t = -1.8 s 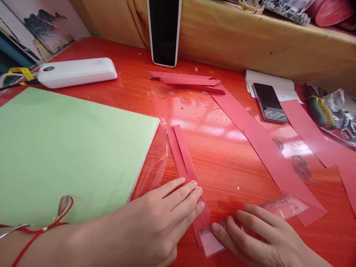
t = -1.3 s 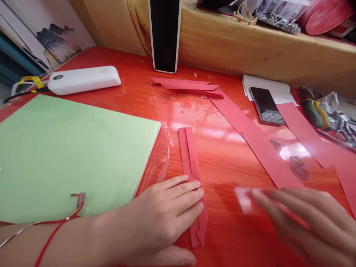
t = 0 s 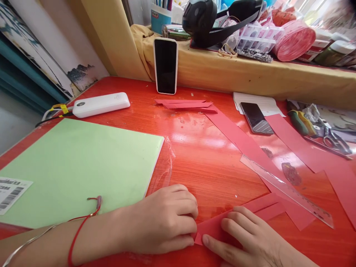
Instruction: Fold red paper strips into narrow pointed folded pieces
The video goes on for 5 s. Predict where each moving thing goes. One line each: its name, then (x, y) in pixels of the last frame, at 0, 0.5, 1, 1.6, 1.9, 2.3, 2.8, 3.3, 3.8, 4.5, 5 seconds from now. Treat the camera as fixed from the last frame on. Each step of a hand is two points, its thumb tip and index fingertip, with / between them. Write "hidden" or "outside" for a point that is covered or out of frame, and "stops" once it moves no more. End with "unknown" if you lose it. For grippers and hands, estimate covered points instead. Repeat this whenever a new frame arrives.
folded red paper strip: (239, 219) (239, 217) (241, 216) (241, 220) (242, 218) (242, 219) (241, 220) (241, 222) (239, 221) (244, 228) (250, 236)
left hand: (196, 230)/(192, 232) (195, 237)/(190, 244) (201, 240)/(185, 246) (196, 226)/(193, 241) (189, 216)/(192, 234) (191, 219)/(192, 230) (192, 215)/(193, 226) (192, 213)/(189, 229) (192, 233)/(190, 233) (192, 231)/(194, 235) (188, 222)/(192, 231)
right hand: (220, 254)/(201, 237) (217, 250)/(201, 238) (214, 245)/(200, 242) (221, 253)/(202, 247) (223, 245)/(202, 238) (216, 233)/(210, 230) (239, 228)/(219, 223) (281, 216)/(269, 203) (216, 224)/(207, 224) (208, 232)/(200, 232) (207, 222)/(200, 228)

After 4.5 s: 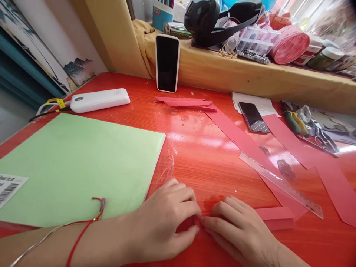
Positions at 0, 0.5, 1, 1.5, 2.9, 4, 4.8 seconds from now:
folded red paper strip: (245, 220) (250, 227) (240, 229) (242, 223) (241, 222) (240, 221) (245, 223)
left hand: (194, 225)/(196, 228) (190, 216)/(195, 224) (191, 192)/(199, 195) (197, 202)/(199, 191) (196, 203)/(199, 187) (192, 201)/(199, 187) (195, 203)/(202, 185)
right hand: (211, 224)/(202, 225) (209, 216)/(202, 222) (207, 189)/(199, 192) (208, 184)/(202, 189) (207, 187)/(199, 190) (210, 187)/(200, 186) (213, 185)/(206, 190)

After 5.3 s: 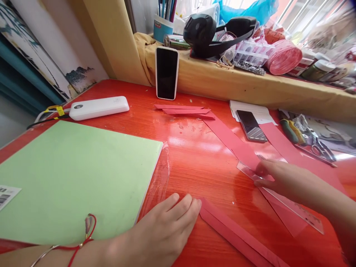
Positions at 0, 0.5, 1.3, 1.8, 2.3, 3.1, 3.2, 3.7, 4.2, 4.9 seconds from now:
folded red paper strip: (239, 236) (220, 241) (222, 241) (221, 242) (224, 240) (240, 235) (246, 228) (243, 231) (243, 227) (239, 222)
clear plastic ruler: (282, 191) (285, 186) (241, 192) (241, 191) (234, 186) (263, 176) (277, 167) (263, 173) stops
left hand: (187, 229)/(197, 214) (186, 227)/(202, 209) (187, 227)/(200, 210) (184, 227)/(199, 211) (187, 231)/(201, 214) (187, 226)/(199, 213) (186, 225)/(199, 211) (189, 220)/(202, 206) (187, 225)/(199, 213) (186, 225)/(199, 210)

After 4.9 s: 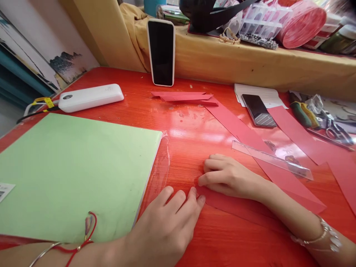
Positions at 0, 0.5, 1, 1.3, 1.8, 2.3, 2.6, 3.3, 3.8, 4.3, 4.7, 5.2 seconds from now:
folded red paper strip: (248, 211) (248, 214) (247, 210) (246, 210) (246, 207) (246, 208) (247, 207) (251, 217) (248, 231) (195, 228) (189, 227) (190, 223)
clear plastic ruler: (273, 160) (273, 160) (273, 160) (273, 160) (273, 160) (273, 160) (273, 160) (273, 160) (273, 160) (277, 155) (271, 163) (239, 160)
left hand: (190, 215)/(203, 200) (187, 220)/(200, 207) (189, 219)/(203, 202) (188, 216)/(203, 202) (190, 216)/(203, 200) (189, 217)/(204, 200) (190, 215)/(204, 199) (191, 217)/(203, 200) (194, 220)/(206, 201) (202, 197)/(205, 180) (198, 199)/(211, 190) (194, 198)/(210, 189)
right hand: (203, 181)/(199, 186) (199, 182)/(198, 189) (203, 179)/(197, 187) (207, 177)/(196, 185) (204, 178)/(198, 184) (206, 178)/(199, 184) (206, 178)/(197, 184) (209, 181)/(204, 186) (233, 161)/(221, 153) (240, 149)/(248, 150) (226, 163)/(231, 165) (214, 167)/(202, 169)

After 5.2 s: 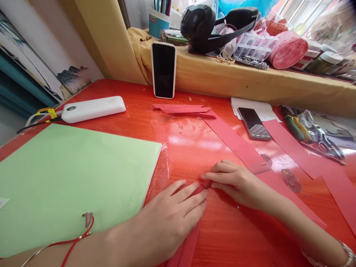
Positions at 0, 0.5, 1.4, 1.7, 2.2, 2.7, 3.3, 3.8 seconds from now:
folded red paper strip: (188, 242) (187, 245) (188, 246) (197, 241) (215, 220) (213, 208) (226, 182) (236, 233)
clear plastic ruler: (236, 175) (236, 173) (250, 170) (271, 161) (264, 168) stops
left hand: (193, 214)/(209, 204) (191, 215)/(207, 205) (192, 214)/(205, 204) (186, 221)/(202, 196) (192, 219)/(190, 197) (185, 209)/(188, 204) (183, 202)/(188, 176) (189, 215)/(206, 211)
right hand: (212, 181)/(200, 182) (213, 174)/(198, 177) (224, 165)/(207, 164) (256, 147)/(233, 141) (217, 220)/(209, 200) (242, 213)/(221, 208) (220, 170)/(219, 179) (215, 245)/(197, 228)

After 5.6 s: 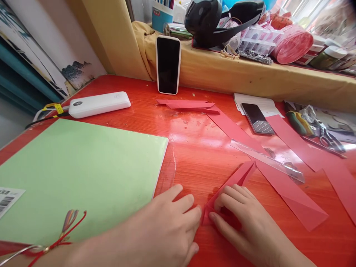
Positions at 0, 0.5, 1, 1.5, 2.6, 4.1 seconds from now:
left hand: (200, 246)/(190, 240) (199, 237)/(204, 229) (198, 240)/(205, 229) (195, 238)/(204, 228) (197, 243)/(202, 238) (185, 234)/(198, 239)
right hand: (214, 209)/(221, 220) (214, 207)/(217, 220) (214, 208)/(217, 217) (218, 207)/(214, 217) (226, 206)/(218, 219) (218, 215)/(215, 227)

